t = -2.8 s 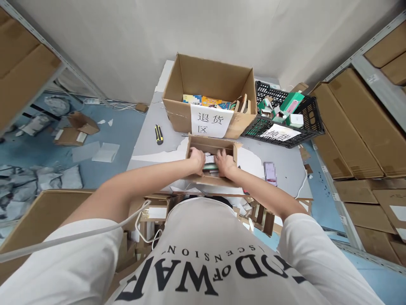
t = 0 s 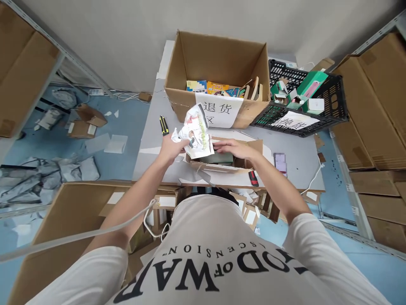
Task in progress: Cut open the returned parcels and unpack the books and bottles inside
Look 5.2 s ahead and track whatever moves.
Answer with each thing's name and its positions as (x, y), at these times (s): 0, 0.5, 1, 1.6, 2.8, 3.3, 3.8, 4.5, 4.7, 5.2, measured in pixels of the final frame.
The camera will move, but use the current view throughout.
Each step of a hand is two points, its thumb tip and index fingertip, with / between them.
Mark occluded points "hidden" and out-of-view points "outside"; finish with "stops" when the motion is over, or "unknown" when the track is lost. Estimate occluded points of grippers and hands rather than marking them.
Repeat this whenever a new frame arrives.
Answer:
small brown cardboard parcel: (222, 158) (225, 154) (225, 154) (225, 154) (221, 155) (222, 154) (221, 152) (225, 137) (225, 136) (219, 132)
crumpled printed white paper: (195, 133) (183, 124) (182, 127) (173, 131) (176, 148) stops
green and white product box: (219, 158) (219, 158) (219, 158) (219, 158) (219, 158) (213, 156) (207, 154) (272, 172) (242, 175) (225, 159)
left hand: (191, 142)/(186, 136) (178, 134)/(174, 131) (179, 137)/(175, 132) (173, 139)/(168, 129) (176, 143)/(153, 138) (203, 166)/(205, 167) (204, 165)/(205, 168) (209, 139)/(210, 143) (208, 142)/(209, 147) (205, 147)/(206, 149)

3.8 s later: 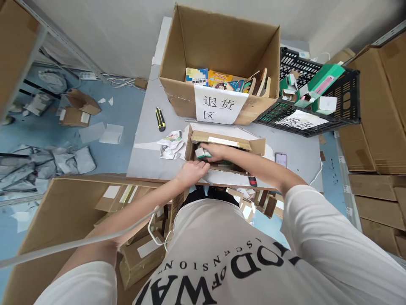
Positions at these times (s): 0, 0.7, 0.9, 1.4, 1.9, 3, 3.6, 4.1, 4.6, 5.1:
small brown cardboard parcel: (221, 153) (230, 140) (230, 140) (222, 134) (224, 139) stops
green and white product box: (206, 154) (277, 186) (242, 183) (225, 160) (226, 170) (227, 162) (222, 165) (222, 165) (227, 163) (233, 169)
pale green bottle: hidden hidden hidden hidden hidden (228, 165) (223, 166) (225, 170) (259, 163) (244, 138)
left hand: (202, 167)/(203, 169) (208, 139)/(209, 143) (208, 143)/(208, 148) (204, 147)/(205, 149) (214, 173)/(219, 163) (218, 169)/(226, 165) (219, 179)/(219, 153) (220, 172)/(221, 158) (223, 173)/(222, 152) (227, 170)/(220, 148)
right hand: (209, 159)/(203, 146) (263, 209)/(297, 201) (241, 194)/(252, 184) (224, 168)/(224, 160) (223, 178)/(225, 170) (237, 163)/(231, 162) (228, 168)/(223, 164) (231, 172)/(221, 165) (280, 178)/(268, 155) (275, 158)/(279, 133)

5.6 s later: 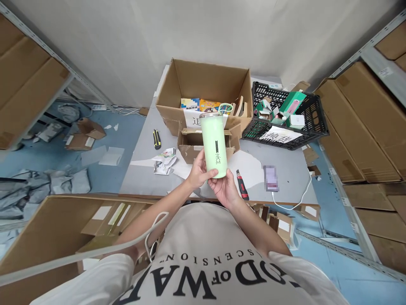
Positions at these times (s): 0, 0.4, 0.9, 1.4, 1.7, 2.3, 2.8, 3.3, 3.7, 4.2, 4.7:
pale green bottle: (214, 147) (214, 152) (222, 158) (225, 151) (222, 150) (228, 150) (225, 154) (241, 162) (227, 170) (224, 172) (220, 168)
left hand: (218, 171)/(212, 147) (217, 178)/(208, 149) (206, 180)/(211, 158) (213, 178)/(213, 165) (222, 183)/(205, 164) (213, 177)/(215, 171) (222, 186)/(205, 171) (213, 194)/(205, 165) (218, 186)/(215, 164) (214, 184)/(213, 163) (215, 183)/(213, 162)
right hand: (226, 166)/(214, 166) (237, 148)/(241, 131) (226, 129)/(227, 126) (237, 126)/(232, 116) (239, 131)/(236, 124) (245, 130)/(236, 120) (241, 135)/(234, 127) (256, 160)/(262, 147) (239, 175)/(244, 162) (233, 179)/(233, 164) (226, 180)/(221, 169)

